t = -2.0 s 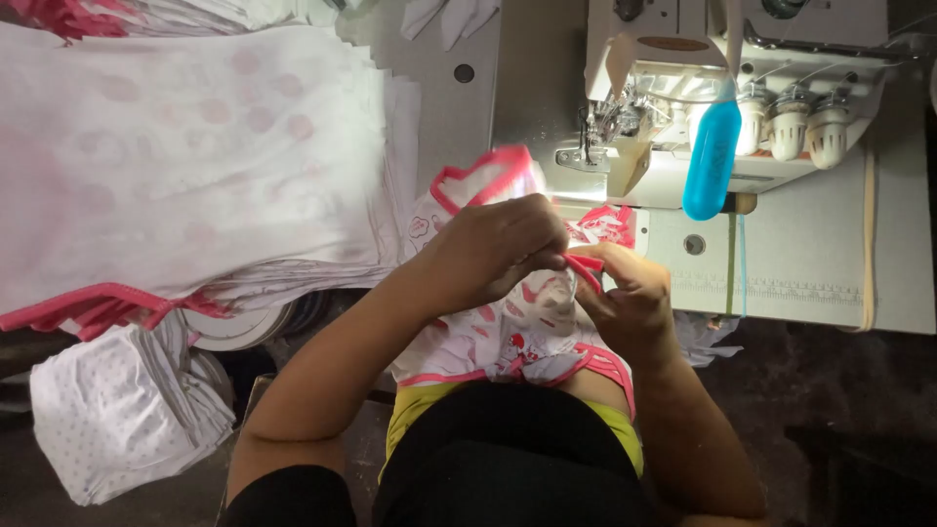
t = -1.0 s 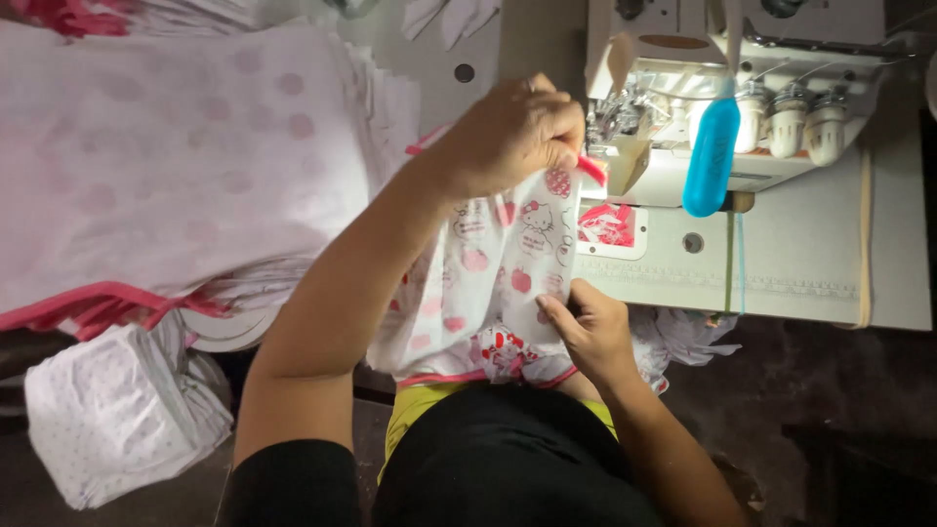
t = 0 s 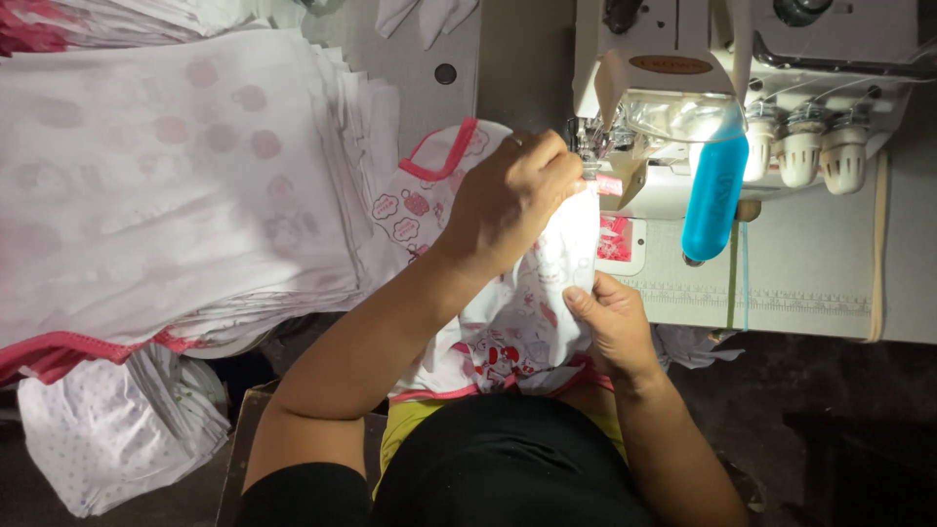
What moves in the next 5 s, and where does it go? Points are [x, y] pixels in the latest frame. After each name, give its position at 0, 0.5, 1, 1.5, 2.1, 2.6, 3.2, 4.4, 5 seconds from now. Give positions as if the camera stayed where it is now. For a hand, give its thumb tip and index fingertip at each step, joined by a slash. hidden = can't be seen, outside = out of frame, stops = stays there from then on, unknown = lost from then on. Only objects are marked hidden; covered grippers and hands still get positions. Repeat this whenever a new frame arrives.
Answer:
white printed child's tank top with pink trim: [505, 263] [501, 250] [502, 239] [497, 237] [499, 236] [489, 223] [495, 220] [500, 174] [470, 245]
left hand: [574, 167]/[556, 185] [553, 92]/[542, 32] [560, 83]/[578, 49] [559, 118]/[565, 111] [557, 117]/[553, 105] [541, 190]/[543, 169] [544, 179]/[538, 186] [539, 132]/[555, 102] [448, 198]/[441, 164]
right hand: [564, 284]/[562, 287] [561, 270]/[558, 246] [554, 275]/[550, 258] [552, 275]/[550, 255] [552, 274]/[548, 257] [596, 244]/[603, 228] [562, 183]/[560, 178] [573, 261]/[615, 229] [539, 319]/[584, 216]

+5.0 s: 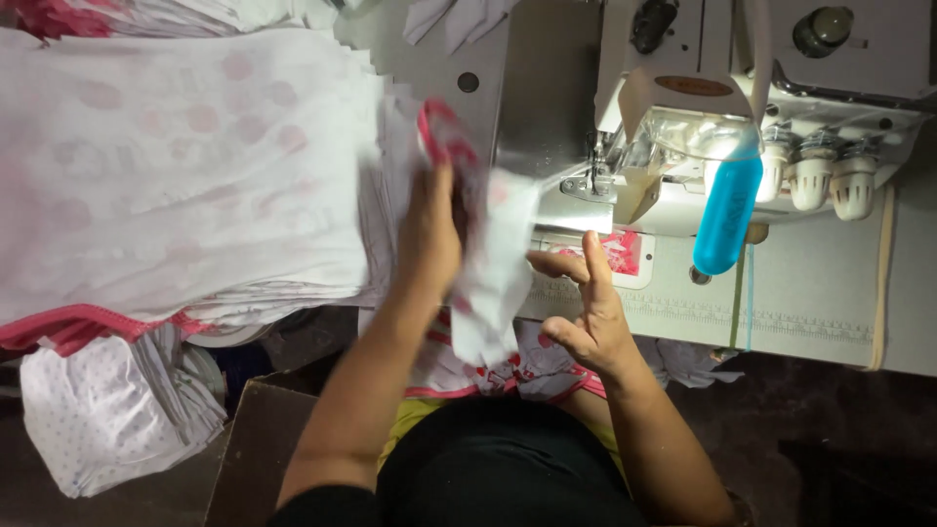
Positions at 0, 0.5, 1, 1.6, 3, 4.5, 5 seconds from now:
white printed child's tank top with pink trim: [480, 249] [656, 439] [133, 160] [152, 206] stops
white printed child's tank top with pink trim: hidden hidden hidden hidden [577, 370] [382, 346] [434, 270]
left hand: [463, 201]/[460, 168] [556, 399]/[576, 384] outside [249, 335]/[205, 335] [527, 354]/[526, 349] [313, 242]/[312, 199] [507, 288]/[505, 276]
right hand: [546, 324]/[597, 228] [776, 407]/[783, 410] [525, 175]/[539, 134] [547, 348]/[543, 342] [678, 431]/[685, 424] [537, 343]/[538, 328] [557, 274]/[564, 278]

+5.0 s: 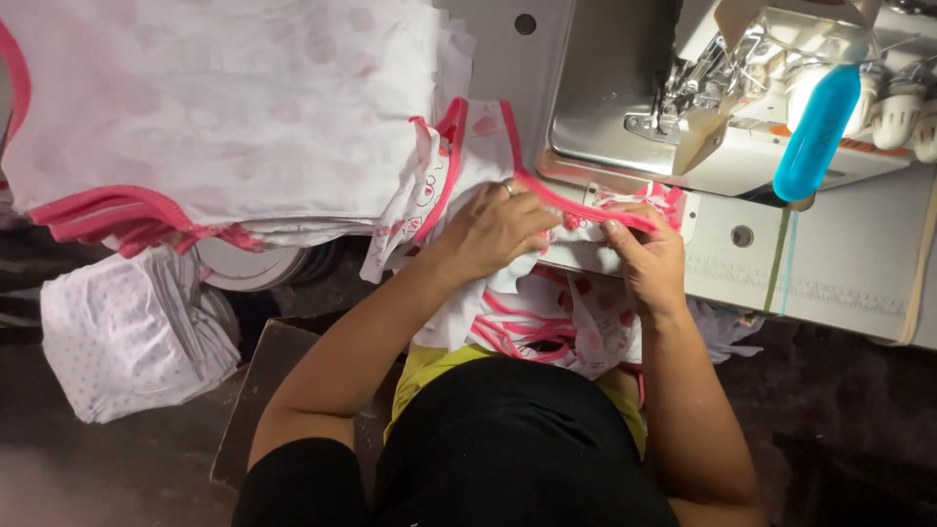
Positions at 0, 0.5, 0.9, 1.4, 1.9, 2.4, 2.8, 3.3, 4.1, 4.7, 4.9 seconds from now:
white printed child's tank top with pink trim: [476, 212] [475, 222] [478, 226] [482, 231] [479, 239] [478, 246] [475, 240] [476, 238] [476, 240] [537, 195] [509, 156]
left hand: [549, 234]/[546, 224] [573, 278]/[567, 267] [570, 248]/[560, 247] [565, 250]/[561, 247] [558, 249]/[554, 246] [546, 253]/[543, 249] [547, 278]/[545, 270] [553, 288]/[550, 279] [544, 293]/[539, 285] [682, 130]/[680, 97] [653, 141]/[654, 125]
right hand: [602, 222]/[608, 228] [587, 237]/[588, 234] [577, 249]/[575, 243] [565, 271]/[572, 270] [601, 268]/[611, 254] [560, 289]/[572, 285] [560, 270]/[556, 248] [569, 315]/[602, 312] [576, 307]/[600, 309] [603, 224]/[590, 208] [623, 198]/[617, 180]

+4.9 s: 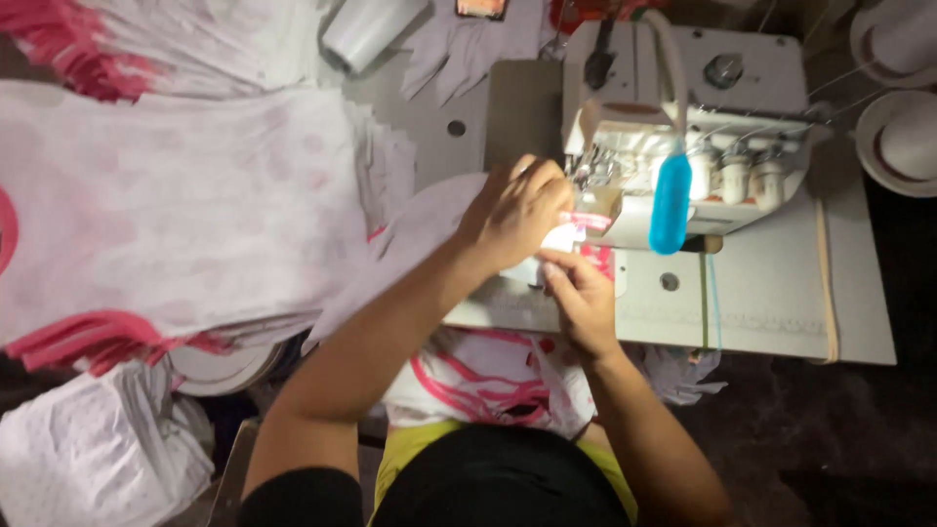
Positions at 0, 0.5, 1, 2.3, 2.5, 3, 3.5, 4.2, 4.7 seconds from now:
white printed child's tank top with pink trim: [447, 242] [454, 243] [462, 244] [452, 242] [459, 244] [445, 235] [443, 236] [463, 201] [561, 348]
left hand: [564, 216]/[559, 204] [558, 210]/[551, 216] [548, 152]/[532, 104] [564, 150]/[550, 62] [548, 172]/[556, 100] [549, 174]/[542, 168] [550, 215]/[550, 192] [489, 152]/[486, 107] [615, 287]/[606, 267]
right hand: [549, 265]/[542, 250] [563, 259]/[559, 243] [554, 262]/[561, 237] [561, 262]/[569, 238] [558, 260]/[569, 238] [559, 264]/[566, 240] [591, 256]/[586, 263] [618, 272]/[608, 260] [578, 268]/[579, 255]

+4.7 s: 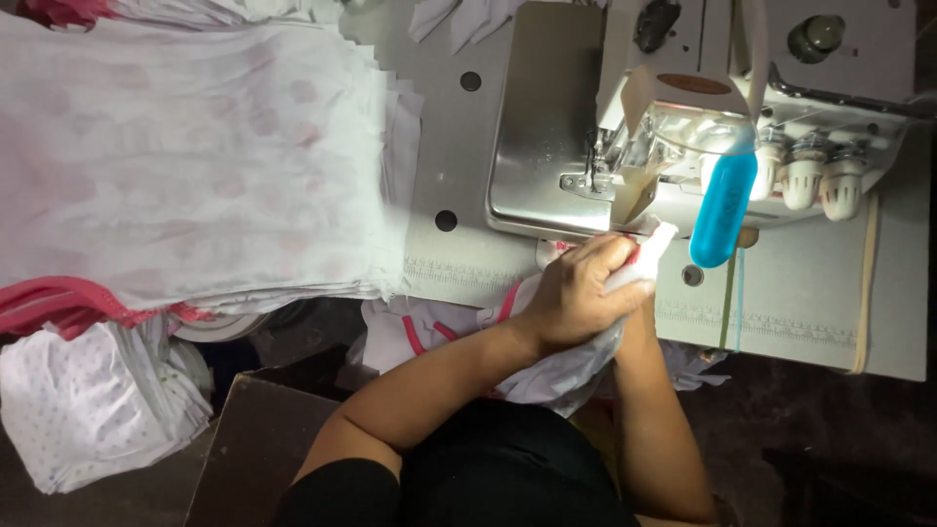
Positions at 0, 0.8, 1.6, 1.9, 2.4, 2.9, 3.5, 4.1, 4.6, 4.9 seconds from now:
white printed child's tank top with pink trim: [571, 344] [532, 447] [448, 389] [493, 294] [523, 266] [517, 275] [514, 319] [495, 328] [485, 237] [488, 241]
left hand: [642, 287]/[634, 263] [466, 513]/[450, 485] [455, 420]/[421, 385] [495, 203]/[464, 171] [556, 241]/[549, 233] [587, 323]/[579, 307] [568, 352]/[559, 342] [542, 348]/[518, 340] [591, 204]/[575, 195] [585, 202]/[580, 178]
right hand: [599, 255]/[601, 241] [650, 331]/[638, 321] [474, 417]/[492, 391] [571, 299]/[570, 296] [606, 245]/[607, 247] [580, 309]/[582, 296] [591, 356]/[585, 362] [556, 335]/[552, 309] [549, 365]/[550, 370] [566, 278]/[567, 267]

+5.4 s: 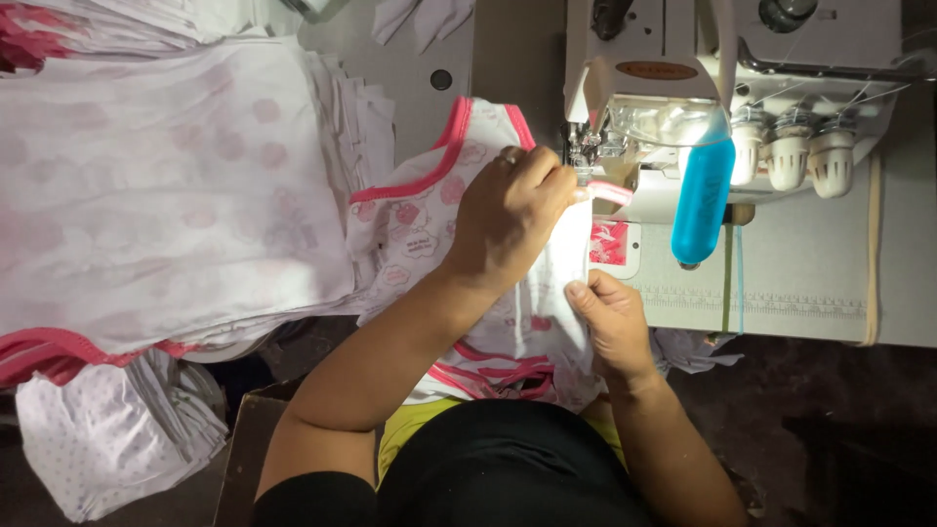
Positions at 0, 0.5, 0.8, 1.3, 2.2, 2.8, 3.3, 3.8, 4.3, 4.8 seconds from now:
white printed child's tank top with pink trim: [476, 249] [483, 237] [490, 228] [506, 239] [484, 227] [481, 235] [471, 219] [478, 224] [482, 214] [481, 235]
left hand: [577, 181]/[556, 199] [537, 123]/[544, 116] outside outside [537, 3]/outside [558, 124]/[563, 104] [566, 240]/[546, 240] [570, 282]/[570, 274] [548, 299]/[537, 276] [553, 365]/[555, 363]
right hand: [573, 284]/[569, 298] [575, 257]/[572, 261] [573, 267]/[570, 269] [570, 279]/[563, 278] [572, 263]/[567, 260] [570, 254]/[565, 254] [582, 232]/[582, 217] [670, 224]/[666, 224] [566, 290]/[568, 293] [568, 360]/[599, 304]

